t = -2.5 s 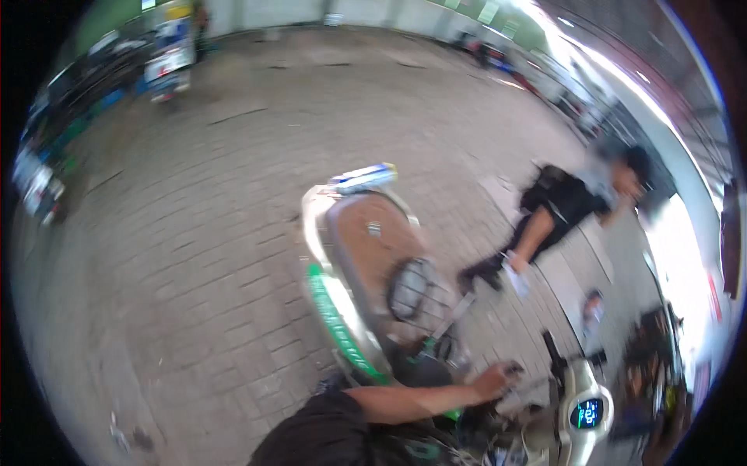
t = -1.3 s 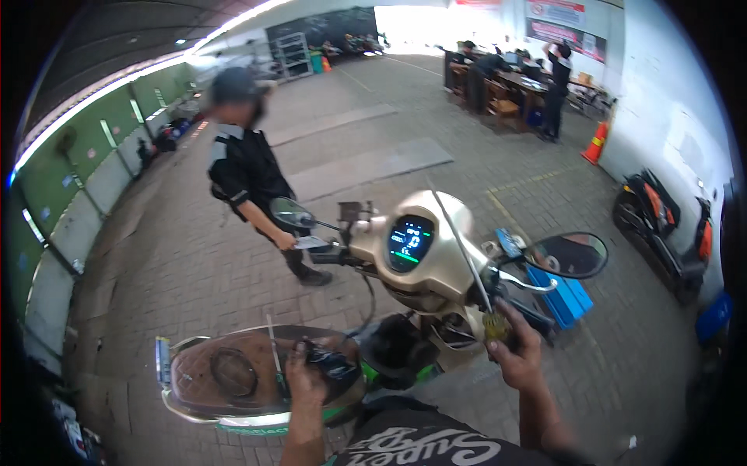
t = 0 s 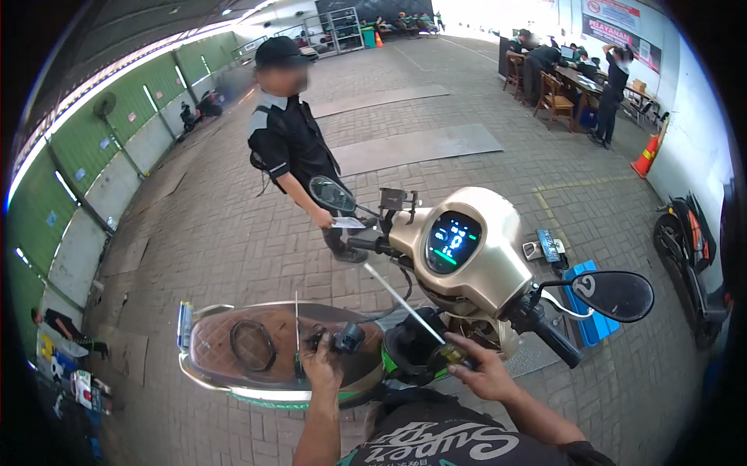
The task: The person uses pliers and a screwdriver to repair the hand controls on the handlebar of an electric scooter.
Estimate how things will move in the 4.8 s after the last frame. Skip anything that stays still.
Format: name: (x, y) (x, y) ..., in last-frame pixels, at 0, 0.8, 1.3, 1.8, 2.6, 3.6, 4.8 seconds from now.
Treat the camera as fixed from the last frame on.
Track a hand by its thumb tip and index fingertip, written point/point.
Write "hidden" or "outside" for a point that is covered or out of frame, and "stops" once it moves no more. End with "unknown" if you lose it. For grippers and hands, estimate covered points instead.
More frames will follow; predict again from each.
long flathead screwdriver with yellow-black handle: (423, 323) (415, 347) (423, 361) (437, 371) (450, 357) (476, 364) (374, 305)
black handlebar switch assembly with wires: (336, 340) (348, 350) (357, 357) (344, 358) (346, 365) (350, 356) (353, 351)
left hand: (327, 334)/(317, 327) (319, 333)/(339, 329) (327, 322)/(346, 330) (291, 335)/(354, 343) (298, 342)/(342, 347) (328, 356)/(340, 347) (343, 350)/(332, 326)
right hand: (450, 371)/(448, 336) (460, 385)/(445, 350) (484, 391)/(455, 354) (513, 381)/(462, 347) (518, 392)/(480, 351) (516, 401)/(526, 355) (379, 362)/(370, 350)

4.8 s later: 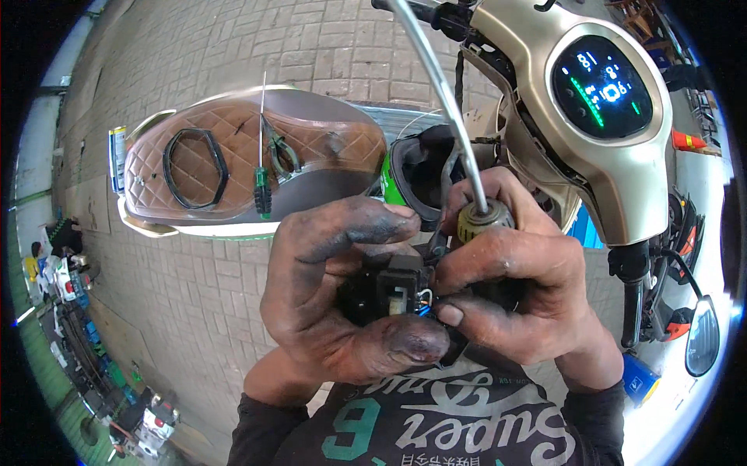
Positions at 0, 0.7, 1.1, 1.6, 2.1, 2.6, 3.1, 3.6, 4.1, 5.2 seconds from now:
long flathead screwdriver with yellow-black handle: (465, 151) (384, 139) (379, 145) (375, 140) (380, 136) (365, 139) (384, 145) (375, 151) (362, 147) (516, 170)
black handlebar switch assembly with wires: (409, 297) (389, 266) (388, 268) (386, 271) (389, 262) (387, 264) (376, 277) (372, 278) (384, 280) (448, 299)
left hand: (409, 357)/(342, 198) (410, 302)/(346, 160) (404, 291)/(351, 167) (397, 271)/(356, 170) (403, 260)/(371, 174) (394, 259)/(374, 183) (376, 281)/(376, 202) (358, 279)/(372, 209) (393, 324)/(367, 220) (388, 256)/(422, 243)
right hand: (453, 311)/(442, 284) (419, 300)/(417, 271) (410, 289)/(412, 272) (410, 292)/(413, 276) (414, 286)/(422, 268) (410, 287)/(419, 272) (405, 297)/(406, 273) (407, 295)/(400, 271) (409, 297)/(402, 277) (501, 295)/(494, 279)

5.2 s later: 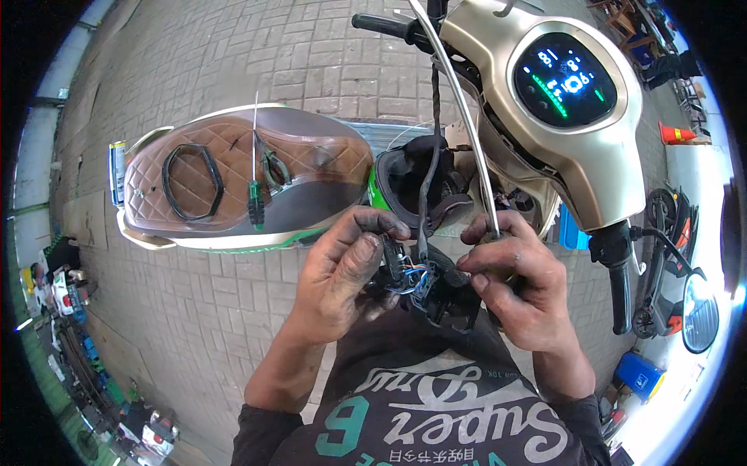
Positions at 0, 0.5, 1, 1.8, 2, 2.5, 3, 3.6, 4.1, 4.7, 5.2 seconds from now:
long flathead screwdriver with yellow-black handle: (481, 163) (490, 180) (498, 186) (476, 185) (456, 191) (445, 207) (441, 210) (441, 212) stops
black handlebar switch assembly with wires: (423, 283) (416, 290) (417, 287) (404, 285) (402, 266) (405, 267) (408, 268) (410, 264) (400, 270) stops
left hand: (362, 240)/(397, 233) (374, 295)/(376, 241) (370, 298)/(371, 232) (331, 250)/(360, 222) (333, 237)/(356, 206) (353, 251)/(368, 222) (388, 267)/(376, 226) (373, 269)/(368, 233) (373, 268)/(354, 233) (362, 258)/(359, 223) (363, 266)/(357, 233)
right hand: (477, 281)/(467, 264) (483, 298)/(476, 284) (483, 303)/(475, 289) (467, 308)/(461, 285) (459, 312)/(453, 286) (451, 315)/(445, 293) (449, 316)/(442, 292) stops

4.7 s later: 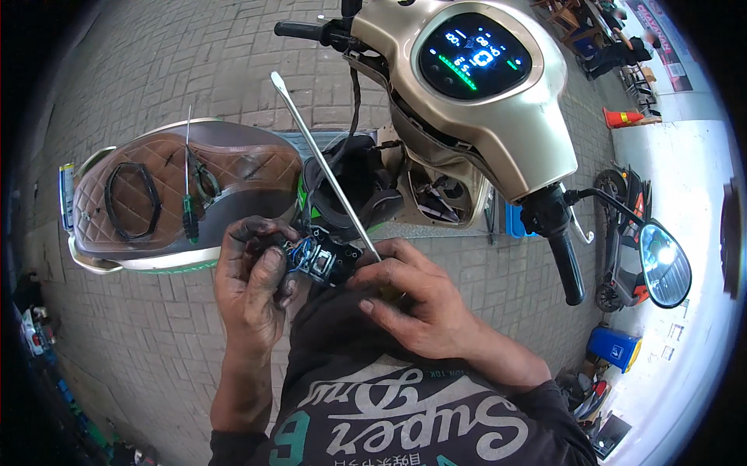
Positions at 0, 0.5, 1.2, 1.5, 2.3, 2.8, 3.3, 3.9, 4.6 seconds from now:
long flathead screwdriver with yellow-black handle: (343, 200) (343, 201) (340, 204) (341, 205) (347, 199) (282, 179) (377, 118) (379, 97) (410, 98)
black handlebar switch assembly with wires: (315, 257) (311, 258) (307, 267) (306, 267) (310, 273) (304, 288) (308, 236) (316, 204) (342, 235)
left hand: (268, 249)/(267, 217) (272, 259)/(265, 227) (258, 251)/(264, 235) (249, 249)/(256, 237) (254, 248)/(261, 238) (278, 249)/(301, 237) (342, 248)/(299, 191) (369, 208)/(314, 148) (391, 261)/(343, 171)
right hand: (369, 307)/(356, 282) (368, 308)/(355, 283) (366, 310)/(353, 286) (365, 312)/(352, 288) (368, 308)/(355, 284) (318, 292)/(305, 267) (334, 219)/(340, 202) (343, 186)/(346, 167) (374, 211)/(377, 189)

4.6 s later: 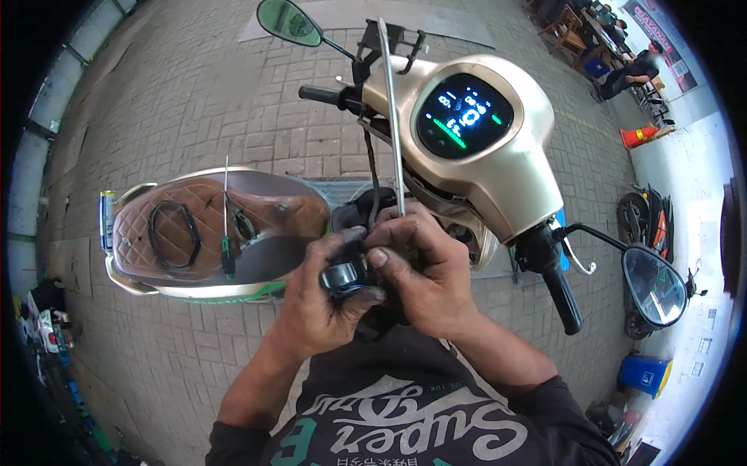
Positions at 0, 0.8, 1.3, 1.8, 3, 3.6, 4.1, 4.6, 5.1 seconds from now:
long flathead screwdriver with yellow-black handle: (398, 169) (401, 201) (411, 207) (411, 212) (426, 202) (421, 202) (394, 223) (394, 178) (396, 168)
black handlebar switch assembly with wires: (349, 276) (341, 280) (352, 282) (361, 290) (374, 274) (363, 296) (364, 319) (337, 282) (325, 254)
left hand: (386, 296)/(350, 229) (392, 311)/(349, 233) (399, 314)/(360, 234) (407, 313)/(368, 231) (425, 309)/(381, 221) (419, 319)/(373, 232) (404, 338)/(364, 279) (368, 311)/(348, 235) (346, 290)/(344, 212)
right hand: (374, 259)/(375, 242) (373, 271)/(376, 252) (378, 270)/(382, 254) (384, 274)/(384, 254) (402, 254)/(401, 234) (391, 272)/(394, 251) (379, 307)/(380, 291) (356, 274)/(362, 264) (347, 249)/(355, 237)

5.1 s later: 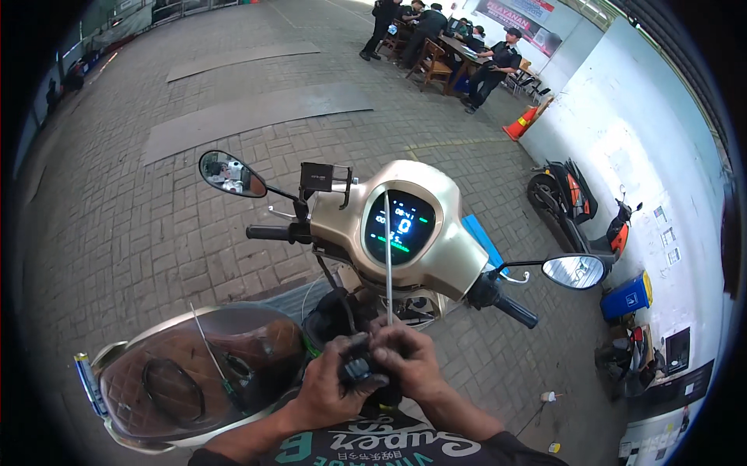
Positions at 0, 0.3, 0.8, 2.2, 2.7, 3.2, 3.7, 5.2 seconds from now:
long flathead screwdriver with yellow-black handle: (389, 297) (398, 282) (385, 281) (568, 357) (499, 332) (503, 322) (505, 314) (505, 314)
black handlebar switch assembly with wires: (360, 366) (364, 358) (355, 349) (305, 340) (305, 334) (301, 332) (332, 366) (342, 380)
left hand: (385, 380)/(360, 334) (391, 375)/(366, 326) (384, 369)/(357, 326) (328, 352)/(308, 314) (324, 347)/(304, 305) (319, 342)/(302, 305) (355, 389)/(340, 331) (367, 414)/(349, 353)
right hand: (373, 357)/(374, 347) (379, 350)/(381, 340) (369, 341)/(370, 333) (542, 338)/(544, 329) (502, 308)/(504, 299) (510, 315)/(509, 298) (352, 369)/(354, 345) (366, 378)/(367, 369)

